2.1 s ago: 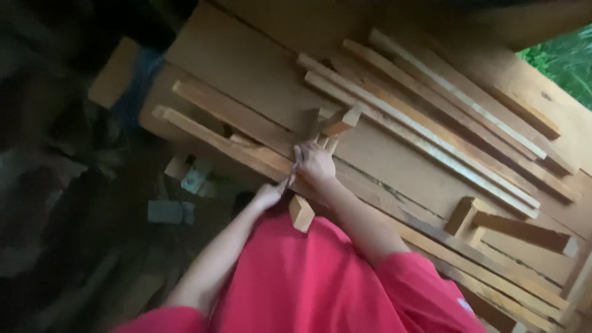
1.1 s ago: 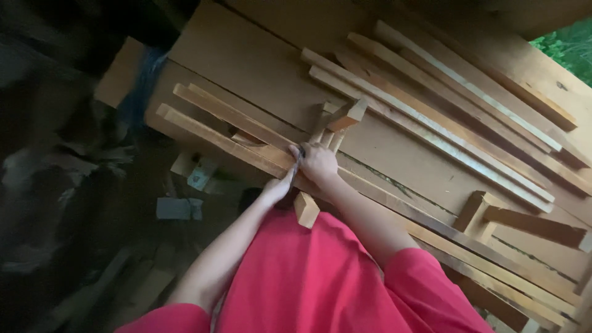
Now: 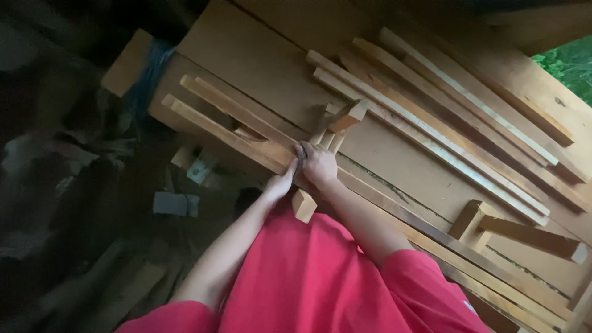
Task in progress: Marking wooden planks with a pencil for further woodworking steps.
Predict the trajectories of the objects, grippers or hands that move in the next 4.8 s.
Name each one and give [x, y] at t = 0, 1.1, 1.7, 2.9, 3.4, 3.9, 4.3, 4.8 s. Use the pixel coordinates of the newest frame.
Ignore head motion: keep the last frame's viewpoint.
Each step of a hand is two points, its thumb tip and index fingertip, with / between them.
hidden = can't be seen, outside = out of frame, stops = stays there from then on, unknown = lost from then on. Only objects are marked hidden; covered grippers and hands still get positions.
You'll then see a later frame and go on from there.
thin dark tying cord: [299, 163] [301, 163] [305, 164] [314, 183] [314, 182] [301, 187] stops
left hand: [297, 162]/[286, 182] [295, 164]/[286, 178] [296, 164]/[282, 180] [297, 161]/[282, 182] [300, 161]/[280, 181] [295, 174]/[278, 193] [289, 175]/[287, 188] [299, 170]/[296, 180]
right hand: [298, 148]/[302, 146] [307, 154]/[302, 151] [315, 145]/[306, 154] [326, 156]/[331, 153] [319, 157]/[321, 165] [302, 158]/[304, 163] [307, 159]/[309, 161] [305, 162]/[310, 169]

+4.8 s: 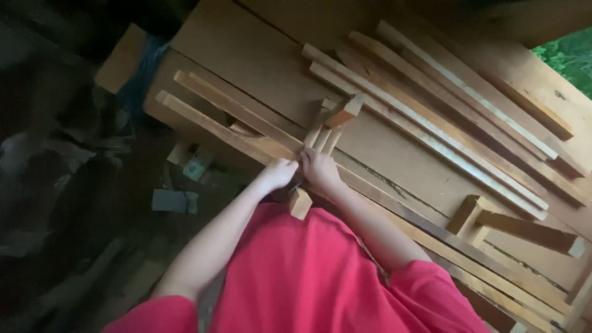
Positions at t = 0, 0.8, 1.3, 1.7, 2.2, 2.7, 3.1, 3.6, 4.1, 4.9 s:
thin dark tying cord: [298, 183] [298, 160] [295, 155] [291, 159] [278, 167] [280, 170] [291, 178] [305, 131] [287, 157] [290, 150]
left hand: [296, 164]/[293, 174] [297, 164]/[294, 164] [294, 159]/[285, 173] [292, 172]/[283, 177] [293, 156]/[290, 165] [298, 164]/[291, 176] [308, 166]/[296, 183] [298, 134]/[292, 144] [267, 147]/[263, 146] [289, 149]/[284, 137]
right hand: [302, 155]/[307, 162] [309, 148]/[306, 145] [300, 153]/[294, 149] [290, 147]/[287, 144] [308, 149]/[288, 135] [293, 153]/[291, 149] [290, 147]/[290, 142] [289, 154]/[290, 153] [290, 148]/[295, 156] [293, 145]/[295, 153]

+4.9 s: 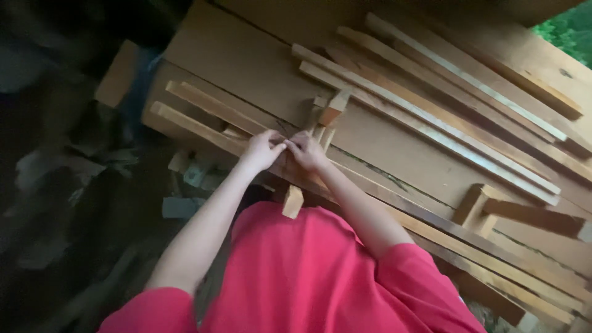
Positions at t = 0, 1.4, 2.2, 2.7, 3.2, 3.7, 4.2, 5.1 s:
left hand: [284, 148]/[279, 136] [291, 144]/[288, 144] [287, 147]/[285, 148] [287, 144]/[285, 150] [288, 160]/[284, 171] [286, 163]/[280, 174] [278, 140]/[278, 148] [291, 152]/[287, 169]
right hand: [287, 143]/[291, 150] [290, 138]/[290, 142] [285, 156]/[289, 153] [296, 142]/[294, 143] [296, 139]/[300, 140] [293, 141]/[296, 143] [296, 134]/[296, 140] [302, 134]/[315, 142]

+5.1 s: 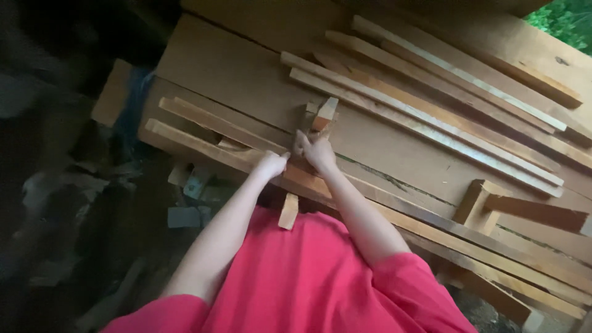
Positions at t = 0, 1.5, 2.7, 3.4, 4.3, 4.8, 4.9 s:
left hand: [288, 154]/[285, 172] [284, 160]/[283, 174] [286, 154]/[284, 168] [289, 152]/[287, 161] [287, 148]/[284, 160] [286, 154]/[281, 168] [286, 153]/[282, 168]
right hand: [297, 136]/[311, 142] [292, 148]/[294, 147] [292, 145]/[293, 143] [294, 146]/[294, 145] [292, 142]/[295, 141] stops

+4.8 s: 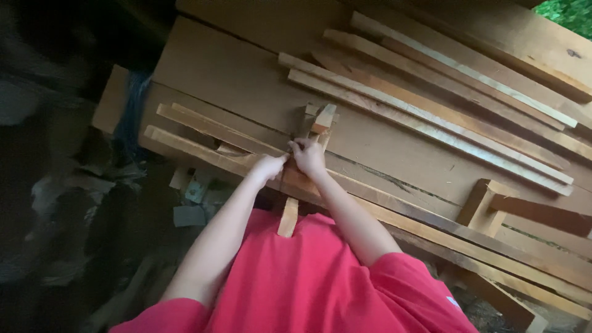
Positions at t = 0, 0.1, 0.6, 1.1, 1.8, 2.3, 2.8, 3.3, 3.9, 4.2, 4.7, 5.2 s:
left hand: [286, 157]/[281, 171] [286, 156]/[282, 172] [287, 155]/[281, 170] [288, 158]/[282, 173] [290, 156]/[283, 172] [290, 159]/[284, 172] [289, 156]/[282, 172] [288, 157]/[283, 173] [285, 162]/[285, 179] [265, 136]/[267, 154] [283, 120]/[285, 116] [277, 149]/[279, 150]
right hand: [291, 144]/[294, 143] [291, 145]/[294, 144] [290, 155]/[292, 150] [290, 143]/[297, 150] [292, 152]/[293, 153] [290, 151]/[296, 151] [294, 156]/[290, 151] [300, 142]/[300, 145] [293, 135]/[294, 140] [287, 146]/[284, 143] [289, 148]/[286, 150] [287, 143]/[287, 145]

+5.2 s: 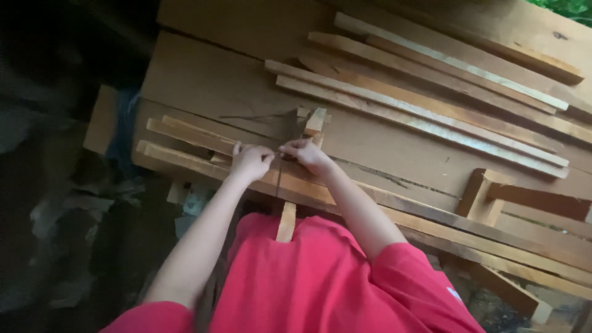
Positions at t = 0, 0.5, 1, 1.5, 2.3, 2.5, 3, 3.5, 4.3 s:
left hand: [271, 156]/[273, 157] [276, 149]/[275, 153] [276, 150]/[274, 153] [278, 143]/[272, 146] [287, 149]/[279, 140] [282, 149]/[279, 149] [278, 142]/[278, 146] [280, 139]/[277, 141] [282, 138]/[279, 139]
right hand: [281, 150]/[281, 152] [284, 154]/[281, 150] [282, 154]/[282, 157] [285, 153]/[287, 153] [293, 164]/[293, 159] [290, 161]/[290, 160] [290, 162]/[290, 163] [287, 169]/[290, 165] [285, 176]/[292, 177]

